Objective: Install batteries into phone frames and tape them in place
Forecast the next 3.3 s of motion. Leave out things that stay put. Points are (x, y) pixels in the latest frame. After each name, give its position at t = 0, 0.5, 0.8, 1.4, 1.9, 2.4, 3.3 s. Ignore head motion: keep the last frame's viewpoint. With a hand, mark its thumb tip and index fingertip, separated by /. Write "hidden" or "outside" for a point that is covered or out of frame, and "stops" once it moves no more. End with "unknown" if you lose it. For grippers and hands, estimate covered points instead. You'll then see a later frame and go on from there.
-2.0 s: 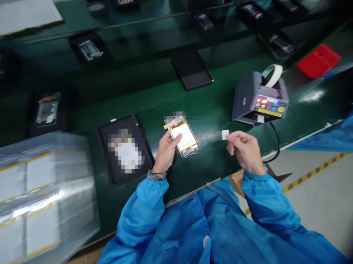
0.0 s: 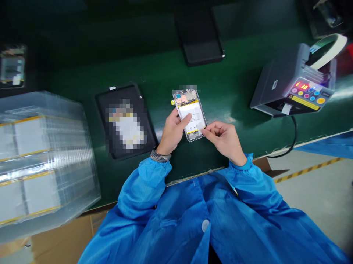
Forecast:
phone frame with battery fitted: (190, 114) (190, 114) (190, 114) (189, 113) (185, 111) (177, 108) (167, 38)
left hand: (195, 114)/(190, 106) (195, 115)/(190, 106) (195, 114)/(190, 106) (194, 114)/(189, 105) (189, 112)/(186, 103) (179, 109)/(176, 100) (184, 32)/(174, 31)
right hand: (200, 130)/(207, 136) (200, 130)/(207, 135) (198, 131)/(207, 135) (200, 131)/(204, 127) (191, 121)/(200, 123) (185, 127)/(191, 120) (212, 82)/(206, 90)

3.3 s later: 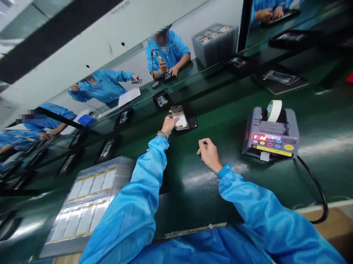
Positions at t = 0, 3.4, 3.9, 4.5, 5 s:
phone frame with battery fitted: (179, 117) (158, 127) stops
open phone frame: (280, 77) hidden (233, 86) (166, 140) (162, 166)
white battery with yellow edges: hidden hidden (162, 161) (161, 160) (171, 164)

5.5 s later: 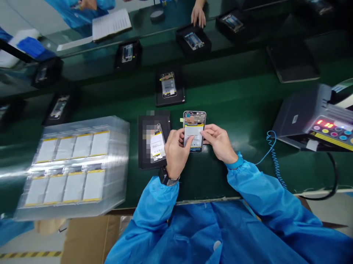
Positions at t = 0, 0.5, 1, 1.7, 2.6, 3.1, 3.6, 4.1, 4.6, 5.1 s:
open phone frame: (194, 131) (192, 137) (191, 139) (193, 140) (193, 142) (195, 142) (201, 142) (200, 140) stops
white battery with yellow edges: (193, 136) (193, 141) (192, 143) (194, 146) (195, 148) (196, 147) (201, 145) (200, 142) stops
left hand: (192, 137)/(187, 132) (192, 132)/(192, 132) (191, 131)/(191, 134) (196, 134)/(193, 133) (195, 135)/(194, 136) (197, 135)/(196, 137) (205, 141)/(199, 136) stops
right hand: (201, 132)/(202, 131) (198, 136)/(200, 135) (196, 137)/(199, 138) (197, 135)/(201, 141) (197, 136)/(204, 144) (199, 134)/(209, 144) (212, 128)/(214, 139) (332, 149)/(327, 157) (315, 143)/(315, 151) (310, 151)/(312, 155)

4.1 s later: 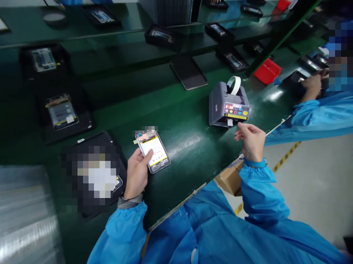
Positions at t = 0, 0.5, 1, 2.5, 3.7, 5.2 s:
open phone frame: (153, 150) (152, 151) (150, 152) (145, 153) (144, 153) (182, 111)
white battery with yellow edges: (154, 152) (152, 153) (150, 154) (146, 155) (145, 154) (181, 112)
small white tape piece: (230, 122) (230, 124) (229, 126) (165, 159) hidden hidden
left hand: (156, 149)/(151, 144) (155, 149)/(152, 144) (156, 150)/(152, 144) (155, 149)/(151, 144) (149, 151)/(145, 144) (175, 114)/(169, 110)
right hand: (238, 123)/(239, 128) (230, 122)/(233, 127) (230, 128)/(232, 130) (163, 158)/(169, 160) (152, 161)/(162, 160) (170, 119)/(170, 127)

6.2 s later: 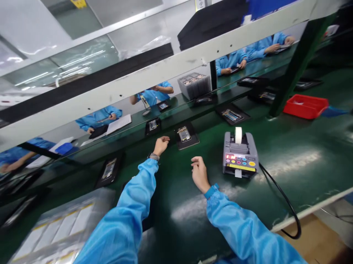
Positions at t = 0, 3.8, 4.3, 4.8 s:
open phone frame: (232, 115) hidden (161, 184) (159, 188)
white battery with yellow edges: hidden (155, 188) (158, 188) (162, 189)

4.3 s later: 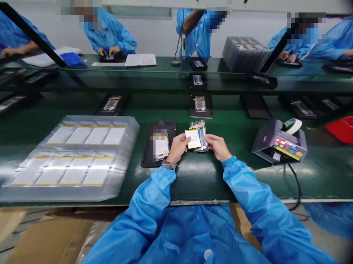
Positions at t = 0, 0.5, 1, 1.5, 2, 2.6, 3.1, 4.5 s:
open phone frame: (199, 136) (197, 139) (196, 138) (203, 143) (204, 143) (201, 148) (201, 149) (203, 145)
white battery with yellow edges: (193, 139) (196, 141) (196, 140) (202, 146) (203, 147) (200, 151) (201, 153) (202, 149)
left hand: (195, 138)/(192, 137) (198, 140)/(191, 137) (195, 140)/(185, 134) (204, 145)/(198, 145) (205, 146)/(199, 146) (202, 142)/(199, 144) stops
right hand: (203, 137)/(203, 138) (203, 141)/(202, 140) (203, 141)/(200, 140) (207, 136)/(206, 142) (207, 136)/(211, 146) (204, 142)/(208, 150) (204, 144)/(207, 149) (207, 142)/(207, 147)

